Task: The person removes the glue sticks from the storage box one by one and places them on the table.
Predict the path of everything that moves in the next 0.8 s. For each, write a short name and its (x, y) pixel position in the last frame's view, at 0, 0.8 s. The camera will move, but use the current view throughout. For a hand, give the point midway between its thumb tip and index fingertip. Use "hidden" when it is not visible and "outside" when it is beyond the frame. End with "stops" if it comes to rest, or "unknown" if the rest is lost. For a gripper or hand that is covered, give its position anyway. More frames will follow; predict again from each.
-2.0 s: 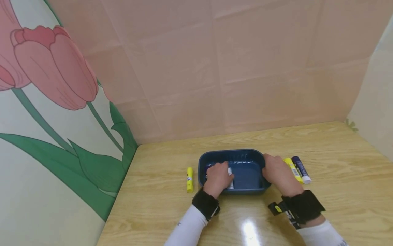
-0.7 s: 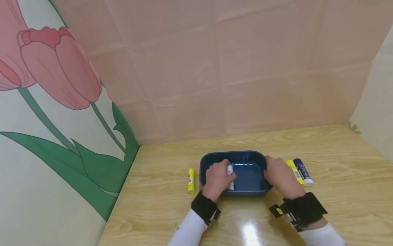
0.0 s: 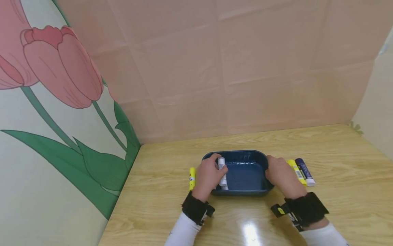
white glue stick with printed label: (222, 171) (195, 168)
left hand: (233, 162) (207, 157)

